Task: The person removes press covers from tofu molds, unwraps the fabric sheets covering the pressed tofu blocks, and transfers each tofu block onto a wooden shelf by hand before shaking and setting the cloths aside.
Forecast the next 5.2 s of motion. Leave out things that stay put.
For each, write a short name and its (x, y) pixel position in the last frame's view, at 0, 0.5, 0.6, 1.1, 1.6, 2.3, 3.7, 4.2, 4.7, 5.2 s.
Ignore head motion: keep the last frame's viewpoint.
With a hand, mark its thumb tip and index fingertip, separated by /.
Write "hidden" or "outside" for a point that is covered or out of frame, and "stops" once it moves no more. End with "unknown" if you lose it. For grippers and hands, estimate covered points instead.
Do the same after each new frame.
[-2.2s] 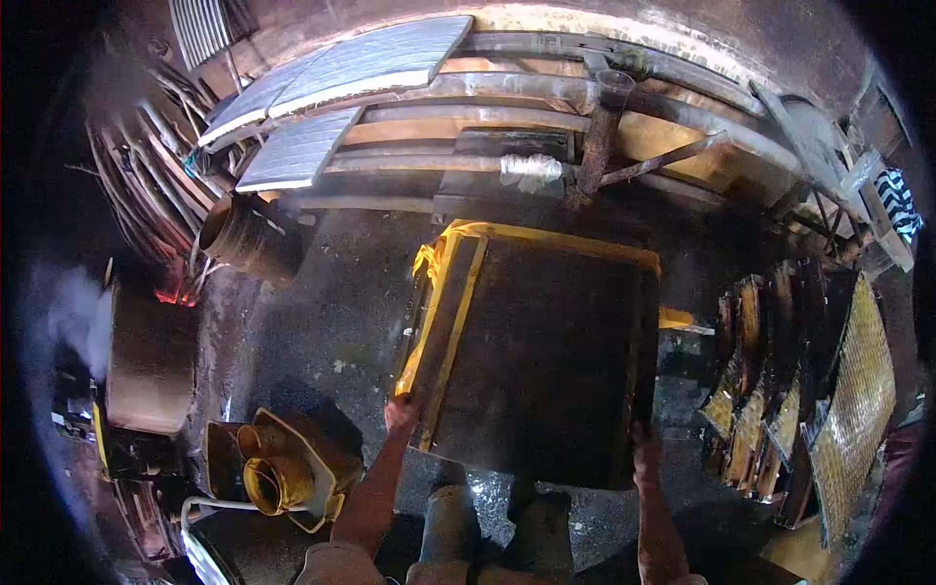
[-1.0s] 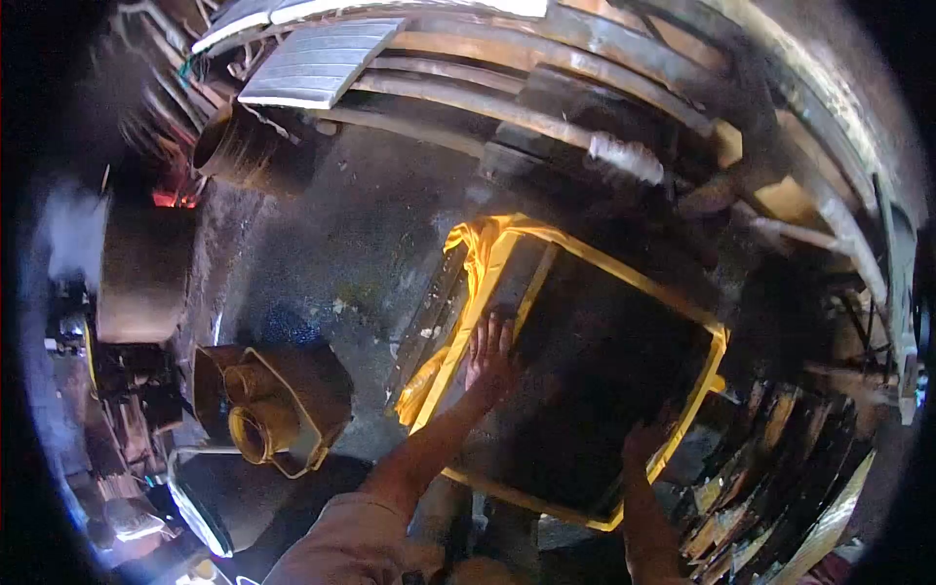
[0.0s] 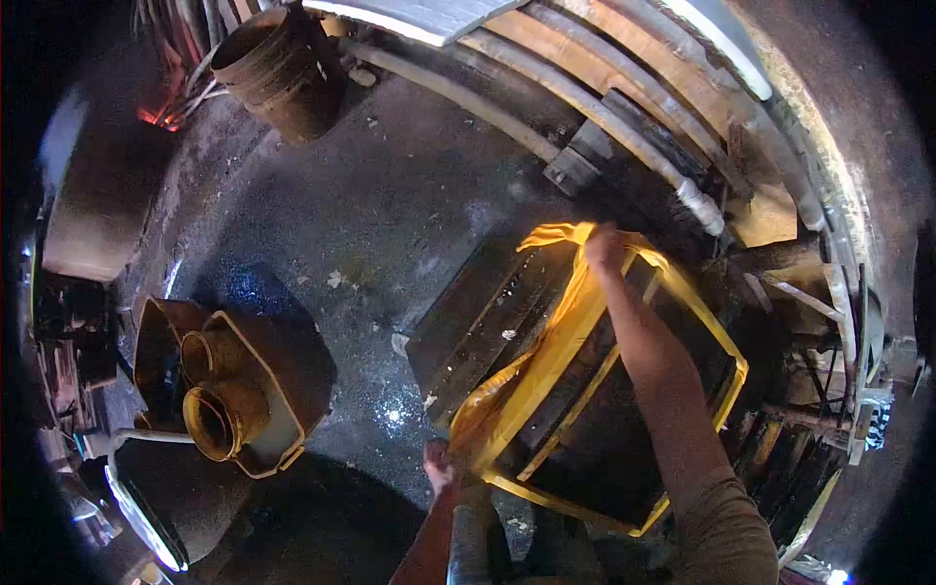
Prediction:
dark flat press board: (611, 412) (611, 412) (611, 412) (678, 437) (691, 468) (686, 475) hidden hidden hidden hidden
yellow cloth: (541, 351) (632, 368) (628, 377) (610, 387) (641, 429) (648, 436) (522, 470) (545, 497) (457, 509) (589, 402)
dark wooden tofu mold: hidden (625, 401) (625, 401) (641, 404) (662, 442) (661, 455) (595, 419) (595, 419) (595, 419) (592, 431)
left hand: (458, 449)/(447, 444) (618, 539)/(618, 527) (638, 537)/(639, 524) (571, 371)/(542, 348) (612, 416)/(586, 410) (688, 526)/(702, 501) (461, 509)/(467, 503) (539, 518)/(536, 495) (402, 530)/(404, 517) (511, 424)/(495, 414)
right hand: (590, 230)/(602, 227) (774, 309)/(764, 306) (749, 351)/(739, 354) (657, 494)/(658, 485) (674, 513)/(671, 509) (683, 523)/(675, 521) (486, 540)/(489, 517) (622, 518)/(626, 511) (579, 541)/(581, 537) (678, 475)/(669, 468)

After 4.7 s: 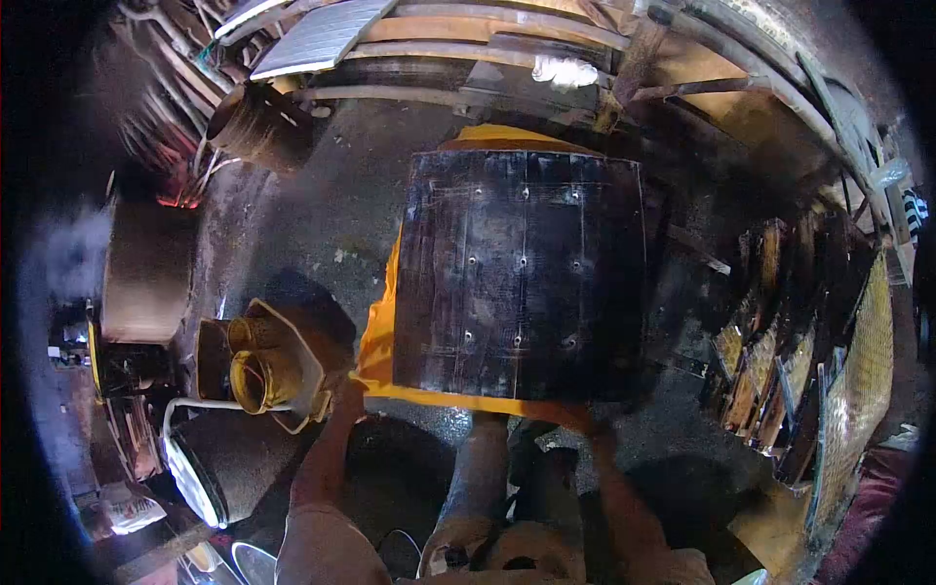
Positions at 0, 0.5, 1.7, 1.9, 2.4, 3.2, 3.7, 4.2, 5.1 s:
yellow cloth: (439, 395) (520, 250) (520, 250) (520, 250) (520, 250) (520, 250) (520, 250) (520, 250) (487, 268)
dark wooden tofu mold: (522, 275) (522, 267) (685, 274) (857, 380) hidden (861, 397) (872, 387) (895, 376) hidden
left hand: (365, 394)/(366, 381) (413, 254)/(412, 261) (426, 312)/(436, 297) (547, 403)/(577, 382) unknown
right hand: (587, 427)/(590, 423) (642, 294)/(637, 297) (838, 443)/(835, 411) unknown

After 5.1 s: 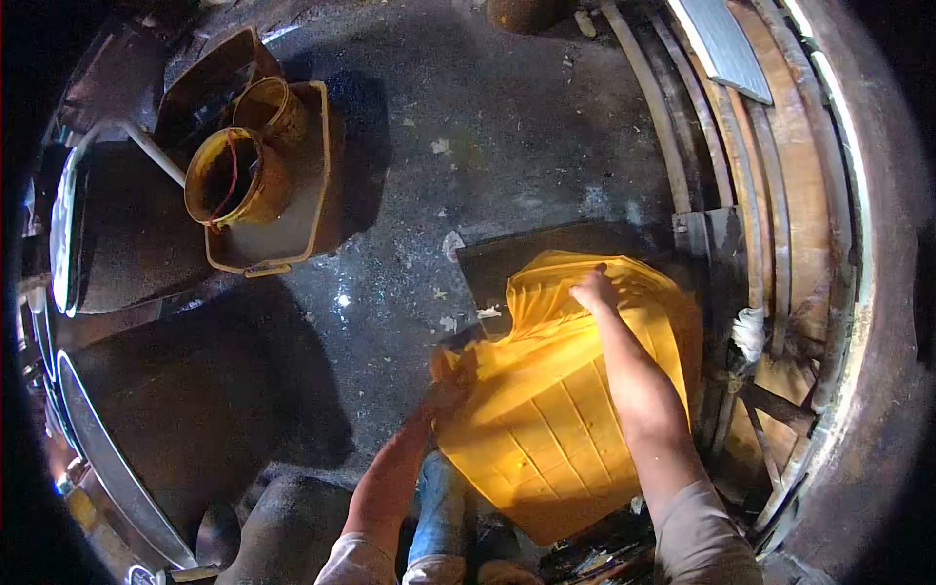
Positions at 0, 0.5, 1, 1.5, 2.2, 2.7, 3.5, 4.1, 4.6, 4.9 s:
yellow cloth: (563, 388) (564, 401) (583, 432) (616, 465) (656, 558) (650, 529) (609, 438) stops
white pressed tofu slab: hidden hidden hidden (541, 314) (541, 314) (541, 314) (632, 468) (616, 509) (630, 526) (680, 414)
left hand: (466, 390)/(463, 375) (433, 416)/(427, 406) (432, 479)/(423, 462) outside outside outside (578, 394)/(571, 360) (578, 461)/(578, 416) (592, 468)/(596, 402) (597, 237)/(579, 173)
right hand: (577, 286)/(594, 278) (682, 264)/(680, 268) (775, 322)/(775, 314) (781, 461)/(783, 457) outside (744, 572)/(751, 568) (621, 510)/(620, 504) (621, 520)/(625, 514) (651, 521)/(651, 515) (689, 488)/(697, 476)

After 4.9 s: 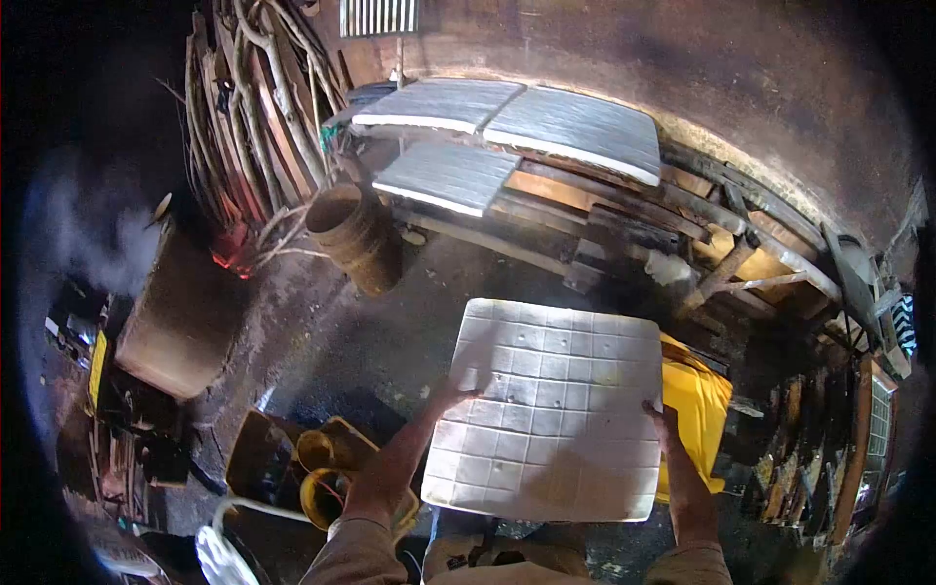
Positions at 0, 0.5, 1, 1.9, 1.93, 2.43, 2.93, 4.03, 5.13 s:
yellow cloth: (692, 417) (692, 417) (692, 417) (692, 417) (692, 417) (692, 417) (692, 417) (650, 414) (653, 411)
white pressed tofu slab: (546, 409) (496, 338) (552, 244) (563, 231) (564, 230) (572, 213) stops
left hand: (481, 393)/(464, 376) (432, 306)/(424, 294) (511, 207)/(507, 201) (526, 179)/(519, 177) (527, 179)/(519, 177) (482, 255)/(477, 259) (474, 382)/(477, 384) (651, 449)/(651, 457) (654, 446)/(657, 455)
right hand: (645, 406)/(658, 393) (591, 340)/(601, 345) (621, 254)/(628, 260) (633, 220)/(637, 224) (633, 221)/(637, 226) (621, 307)/(628, 311) (569, 453)/(569, 454) (674, 465)/(663, 467) (675, 458)/(660, 466)

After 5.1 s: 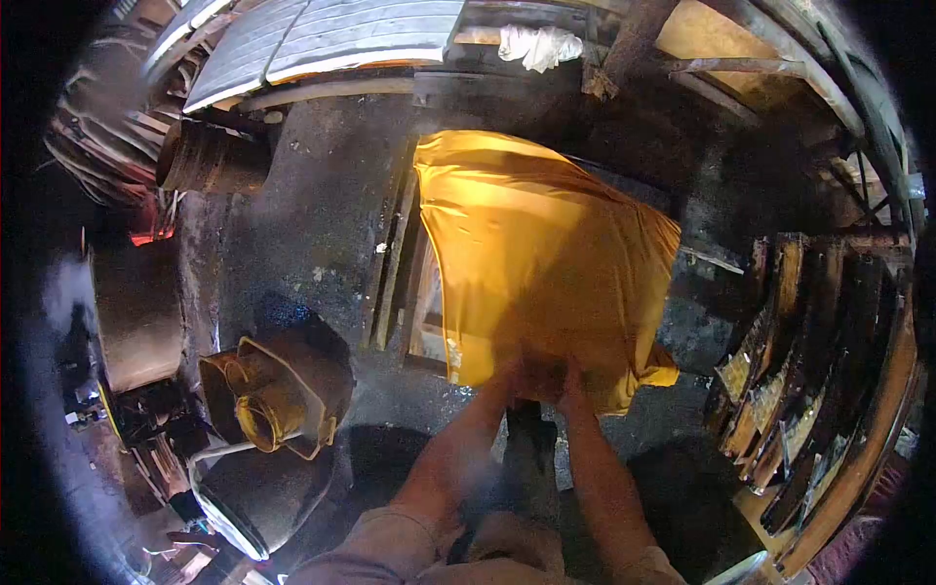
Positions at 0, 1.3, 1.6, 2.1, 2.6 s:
yellow cloth: (544, 266) (544, 283) (678, 382) hidden hidden
left hand: (527, 335)/(541, 345) (563, 425)/(553, 416) outside unknown
right hand: (569, 353)/(555, 357) (573, 407)/(569, 405) (618, 472)/(610, 460) (759, 545)/(757, 525) unknown

